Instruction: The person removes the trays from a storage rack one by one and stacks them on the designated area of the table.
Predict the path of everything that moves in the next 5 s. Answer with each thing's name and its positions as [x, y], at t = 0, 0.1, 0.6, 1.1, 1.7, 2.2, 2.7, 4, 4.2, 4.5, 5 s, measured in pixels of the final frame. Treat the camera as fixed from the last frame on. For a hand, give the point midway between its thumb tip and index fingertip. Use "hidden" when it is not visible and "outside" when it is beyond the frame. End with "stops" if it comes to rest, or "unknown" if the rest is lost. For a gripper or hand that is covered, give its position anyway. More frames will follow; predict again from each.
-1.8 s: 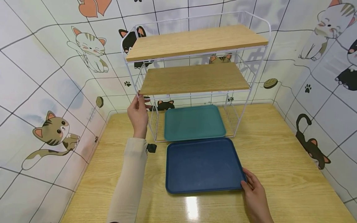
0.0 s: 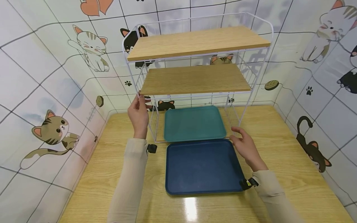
teal plastic tray: [195, 123] [195, 123] [195, 123] [195, 123] [195, 124] [195, 124] [195, 123] [202, 120] [202, 122] [202, 124] [203, 131]
right hand: [233, 130] [232, 128] [228, 128] [227, 130] [226, 131] [228, 131] [227, 124] [239, 129] [240, 130] [241, 133] [244, 141]

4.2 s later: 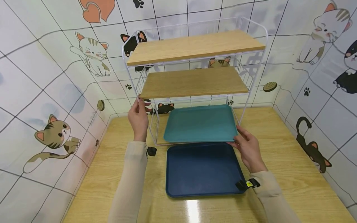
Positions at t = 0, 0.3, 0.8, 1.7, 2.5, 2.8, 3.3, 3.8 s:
teal plastic tray: [201, 123] [201, 126] [202, 133] [203, 146] [205, 158] [205, 161] [206, 163] [206, 167]
right hand: [239, 131] [240, 134] [243, 142] [243, 154] [244, 163] [244, 166] [247, 170] [248, 175]

